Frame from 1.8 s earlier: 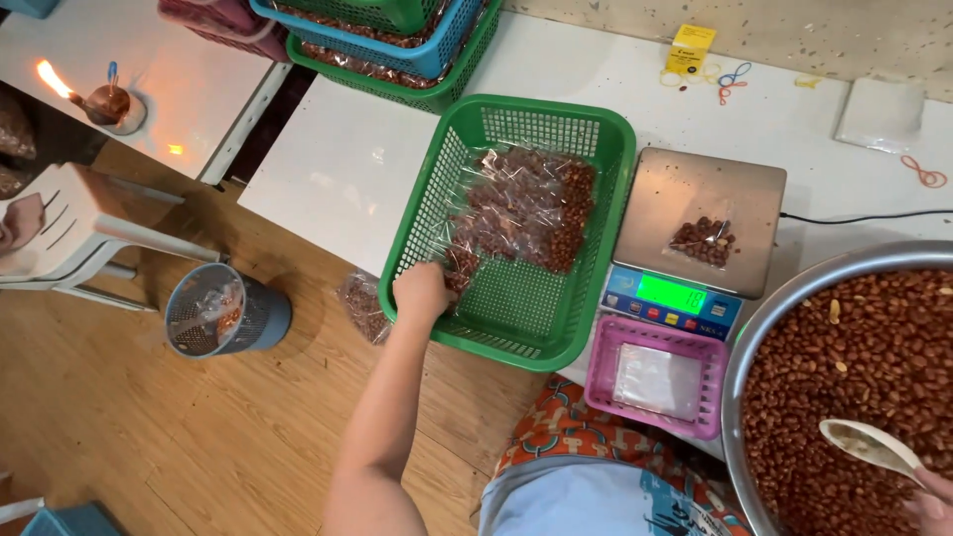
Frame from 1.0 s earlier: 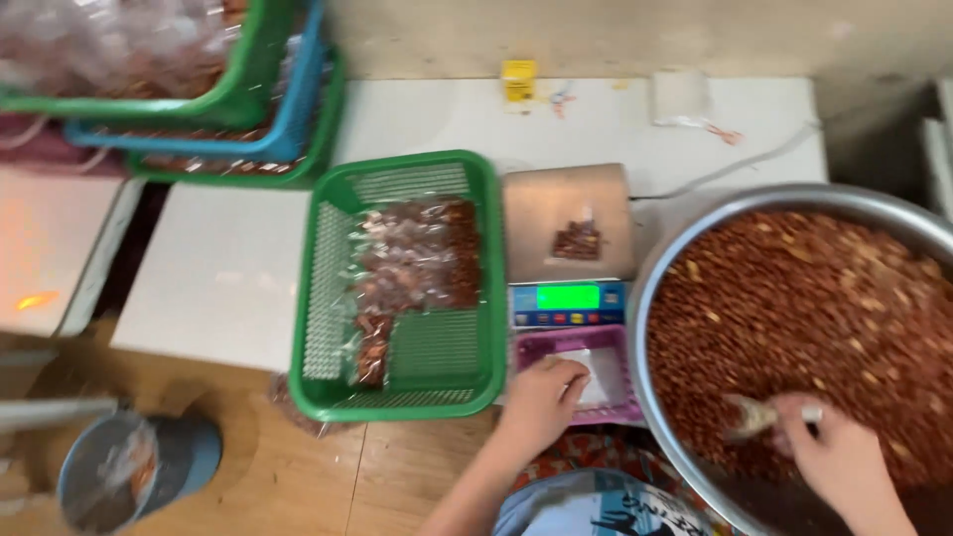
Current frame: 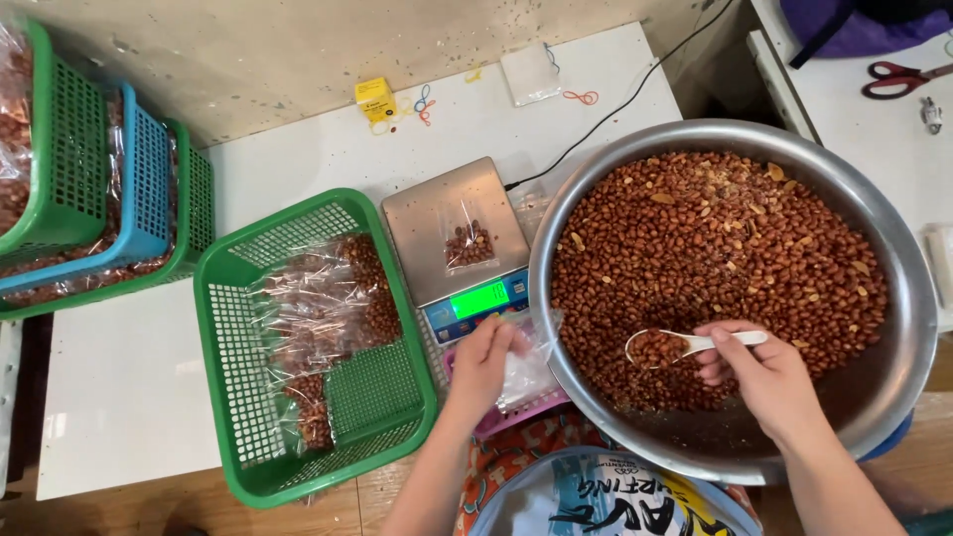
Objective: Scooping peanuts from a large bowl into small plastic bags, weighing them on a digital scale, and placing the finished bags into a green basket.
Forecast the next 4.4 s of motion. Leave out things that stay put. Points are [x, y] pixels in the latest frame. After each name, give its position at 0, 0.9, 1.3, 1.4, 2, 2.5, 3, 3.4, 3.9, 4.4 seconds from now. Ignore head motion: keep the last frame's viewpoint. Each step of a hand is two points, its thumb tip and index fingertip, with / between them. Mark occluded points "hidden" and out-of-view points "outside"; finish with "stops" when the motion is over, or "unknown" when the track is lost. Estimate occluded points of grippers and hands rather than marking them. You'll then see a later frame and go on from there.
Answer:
white plastic spoon: [679, 345] [682, 350] [747, 316] [718, 328] [631, 360] [649, 366] [706, 339] [703, 350] [687, 361] [660, 354]
small clear peanut bag: [466, 241] [466, 241] [466, 241] [466, 241] [432, 184] [513, 280] [643, 360] [479, 237] [473, 244] [473, 244]
small clear peanut bag: [529, 337] [658, 348] [526, 284] [465, 231] [465, 245] [465, 245] [465, 245] [406, 251] [340, 257] [309, 358]
left hand: [510, 327]/[522, 342] [652, 377]/[659, 342] [525, 254]/[538, 259] [471, 221]/[479, 226] [412, 186]/[410, 174] [533, 303]/[507, 242] [649, 406]/[635, 316] [474, 220]/[487, 226] [315, 244]/[284, 225] [310, 380]/[289, 365]
right hand: [718, 335]/[698, 335] [710, 372]/[690, 357] [789, 349]/[778, 333] [756, 353]/[745, 338] [653, 358]/[641, 354] [679, 359]/[664, 356] [738, 385]/[730, 367] [733, 383]/[722, 367] [715, 382]/[706, 365] [686, 366]/[680, 346]

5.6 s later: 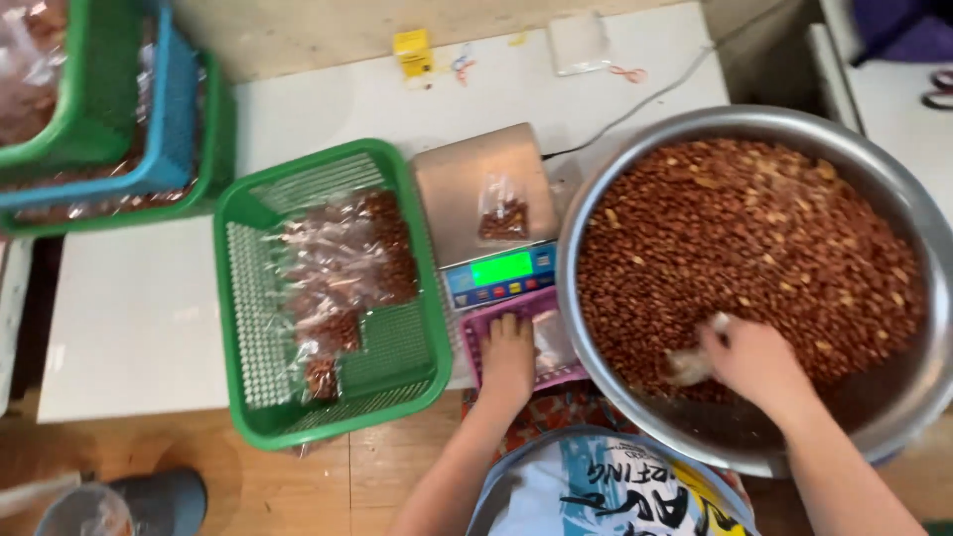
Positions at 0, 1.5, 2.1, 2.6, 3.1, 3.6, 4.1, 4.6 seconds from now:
white plastic spoon: [695, 357] [712, 334] [715, 348] [706, 341] [696, 333] [696, 354] [671, 327] [731, 336]
small clear peanut bag: [503, 213] [503, 213] [503, 213] [322, 298] [333, 358] [335, 369] stops
small clear peanut bag: hidden [681, 334] [495, 187] [500, 210] stops
small clear peanut bag: hidden hidden hidden hidden hidden hidden [531, 322] [629, 325]
left hand: [532, 347]/[526, 321] [702, 368]/[697, 316] [506, 178]/[493, 178] [327, 284]/[307, 277] [351, 371]/[309, 369] [530, 329]/[527, 316] [513, 321]/[519, 321] [609, 327]/[601, 326]
right hand: [700, 331]/[714, 354] [745, 371]/[724, 347] [750, 366]/[738, 352] [740, 348]/[730, 339] [735, 338]/[723, 328] [712, 337]/[719, 351] [704, 314]/[685, 316] [788, 326]/[760, 325]

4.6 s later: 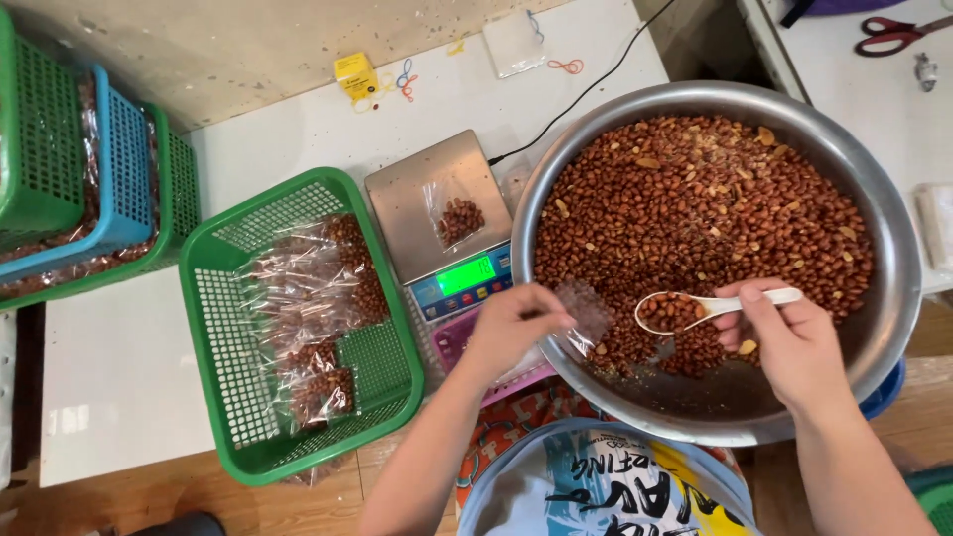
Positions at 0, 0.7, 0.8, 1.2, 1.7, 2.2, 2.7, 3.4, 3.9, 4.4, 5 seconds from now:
white plastic spoon: [695, 310] [728, 298] [761, 282] [660, 325] [623, 332] [706, 297] [727, 290] [617, 331] [613, 343] [680, 317] [719, 296]
small clear peanut bag: [456, 216] [456, 216] [456, 216] [456, 216] [489, 237] [593, 314] [556, 277] [449, 224] stops
small clear peanut bag: [582, 316] [657, 316] [610, 291] [434, 196] [438, 224] [438, 224] [438, 224] [407, 175] [485, 255] [573, 310] [639, 332]
left hand: [570, 319]/[563, 319] [653, 317]/[661, 296] [611, 268]/[620, 280] [444, 184]/[432, 184] [481, 232]/[484, 227] [605, 346]/[604, 295] [567, 265]/[577, 264] [405, 186]/[394, 171] [502, 276]/[464, 227] [583, 344]/[588, 295] [645, 371]/[647, 307]
right hand: [747, 292]/[721, 295] [763, 343]/[748, 332] [806, 329]/[791, 314] [685, 340]/[677, 320] [648, 330]/[641, 325] [752, 309]/[738, 297] [769, 326]/[762, 312] [640, 336]/[633, 330] [644, 338]/[630, 336] [726, 323]/[710, 314] [754, 342]/[746, 327]

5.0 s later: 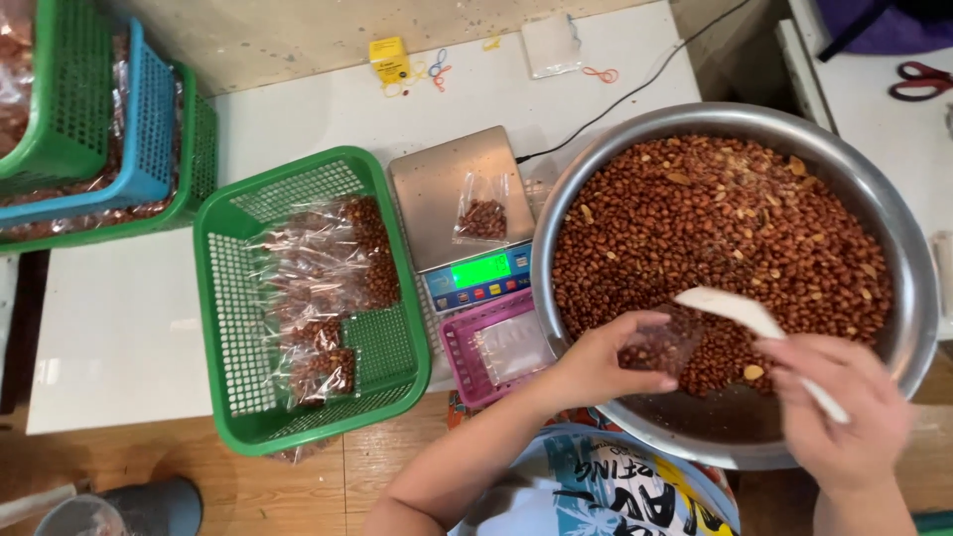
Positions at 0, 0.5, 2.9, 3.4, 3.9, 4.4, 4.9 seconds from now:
white plastic spoon: [748, 316] [731, 337] hidden hidden [665, 320] [717, 315] [709, 309]
small clear peanut bag: [661, 344] [474, 191] [481, 219] stops
small clear peanut bag: hidden hidden [521, 319] [512, 319] [522, 310] [600, 324] [659, 326]
left hand: [665, 383]/[669, 320] [484, 182]/[475, 177] [503, 331]/[500, 334] [483, 330]/[495, 334] [506, 320]/[499, 319] [594, 320]/[585, 324] [680, 343]/[679, 310]

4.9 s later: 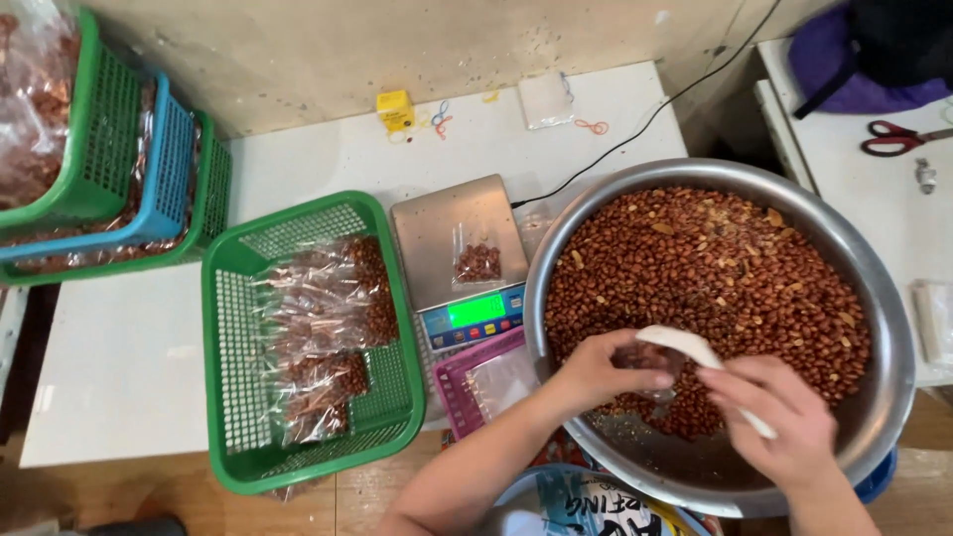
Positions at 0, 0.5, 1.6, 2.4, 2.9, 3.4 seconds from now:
white plastic spoon: [695, 351] [696, 370] [731, 358] [708, 375] [655, 403] [681, 431]
small clear peanut bag: [476, 258] [476, 258] [614, 355] [472, 236] [486, 239] [486, 239]
small clear peanut bag: [649, 366] [477, 236] [480, 253] [480, 253] [580, 288] [640, 382]
left hand: [667, 385]/[668, 352] [473, 231]/[473, 253] [616, 393]/[619, 327] [478, 224]/[476, 235] [555, 277]/[551, 275] [650, 391]/[668, 361]
right hand: [717, 397]/[710, 383] [731, 386]/[725, 372] [782, 376]/[771, 364] [737, 402]/[734, 384] [667, 399]/[672, 398] [685, 421]/[668, 385]

